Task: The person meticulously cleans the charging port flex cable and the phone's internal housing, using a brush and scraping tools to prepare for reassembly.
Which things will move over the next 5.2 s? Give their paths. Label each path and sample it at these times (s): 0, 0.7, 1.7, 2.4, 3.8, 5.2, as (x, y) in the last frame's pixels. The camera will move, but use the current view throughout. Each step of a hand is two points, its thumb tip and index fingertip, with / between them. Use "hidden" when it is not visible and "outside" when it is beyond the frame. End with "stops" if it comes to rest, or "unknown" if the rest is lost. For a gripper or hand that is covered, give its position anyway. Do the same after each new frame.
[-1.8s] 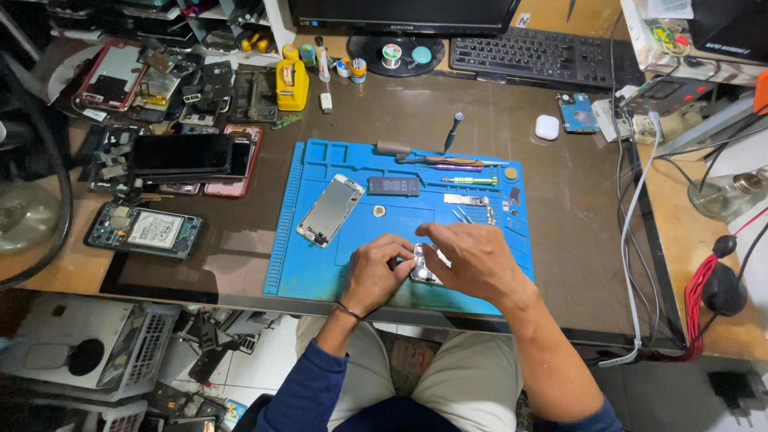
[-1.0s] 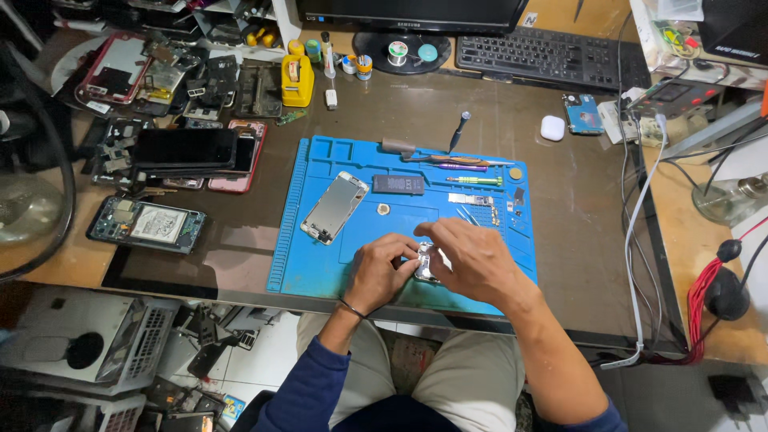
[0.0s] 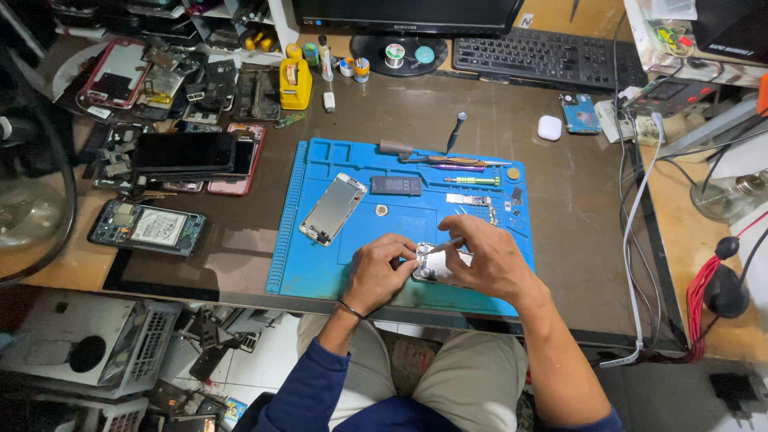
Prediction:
silver phone rear housing: (446, 265) (451, 268) (447, 277) (434, 275) (453, 270) (451, 269)
silver precision screwdriver: (449, 245) (459, 240) (422, 251) (421, 254) (531, 223) (560, 213)
left hand: (417, 263)/(416, 260) (411, 257)/(412, 253) (411, 263)/(411, 263) (410, 264)/(409, 264) (419, 251)/(422, 251) (505, 223)/(503, 219)
right hand: (447, 248)/(439, 229) (454, 245)/(456, 220) (428, 259)/(432, 256) (426, 259)/(434, 253) (529, 233)/(526, 225) (556, 214)/(551, 206)

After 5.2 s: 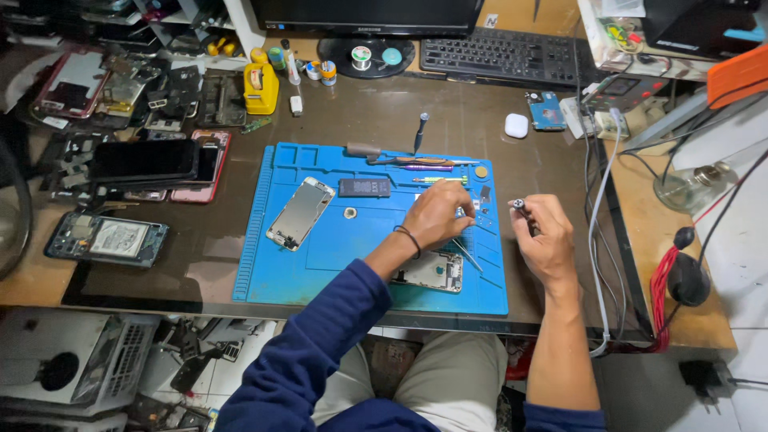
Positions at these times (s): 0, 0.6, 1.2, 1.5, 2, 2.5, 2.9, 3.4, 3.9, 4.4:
silver phone rear housing: (427, 270) (427, 270) (407, 267) (403, 268) (400, 275) (399, 278) (395, 277) (395, 276) (400, 265) (400, 265)
silver precision screwdriver: (520, 209) (428, 251) (408, 247) (405, 250) (374, 242) hidden hidden hidden hidden (405, 249)
left hand: (471, 221)/(469, 217) (375, 271)/(380, 242) (384, 283)/(383, 244) (387, 286)/(387, 240) (387, 266)/(390, 262) (395, 260)/(382, 253) (393, 257)/(386, 253) (393, 259)/(386, 246) (382, 273)/(380, 258) (389, 281)/(383, 259)
right hand: (516, 211)/(512, 203) (418, 255)/(425, 241) (396, 253)/(400, 240) (394, 257)/(395, 236) (382, 244)/(405, 252) (397, 252)/(409, 260) (378, 253)/(394, 251) (380, 251)/(387, 245) (391, 253)/(382, 238) (392, 251)/(385, 236)

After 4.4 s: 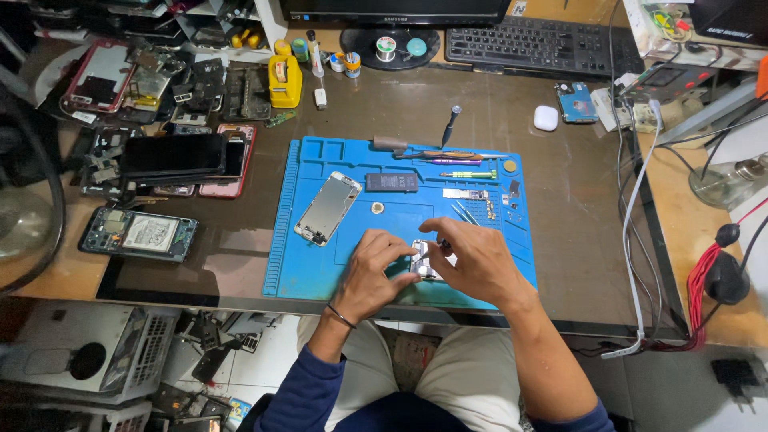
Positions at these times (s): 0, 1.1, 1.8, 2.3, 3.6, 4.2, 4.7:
silver phone rear housing: (433, 260) (453, 263) (453, 263) (453, 263) (453, 264) (449, 265) (434, 251)
silver precision screwdriver: (442, 245) (468, 319) (456, 368) (535, 231) (566, 243) (558, 250) (562, 254)
left hand: (424, 276)/(416, 255) (444, 300)/(438, 307) (437, 307)/(449, 317) (386, 254)/(394, 240) (422, 285)/(427, 237) (417, 278)/(429, 241) (412, 245)/(414, 205)
right hand: (428, 247)/(421, 232) (449, 318)/(458, 305) (453, 318)/(447, 308) (531, 228)/(530, 223) (557, 252)/(569, 262) (555, 260)/(566, 259) (459, 253)/(445, 234)

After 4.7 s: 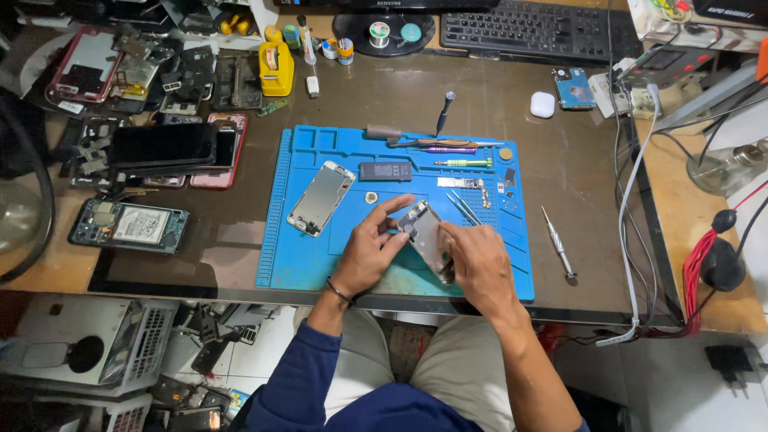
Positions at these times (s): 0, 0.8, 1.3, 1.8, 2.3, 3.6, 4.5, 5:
silver phone rear housing: (430, 240) (408, 241) (425, 251) (426, 253) (421, 247) (425, 248) stops
silver precision screwdriver: (558, 242) (494, 182) (441, 159) (444, 188) stops
left hand: (407, 234)/(409, 194) (401, 204)/(410, 190) (428, 234)/(442, 202) (430, 242)/(448, 207) (422, 224)/(430, 220) (417, 244)/(413, 243) stops
right hand: (455, 242)/(441, 223) (507, 192)/(509, 185) (459, 170)/(460, 160) (454, 247)/(453, 240) (445, 253)/(443, 249) stops

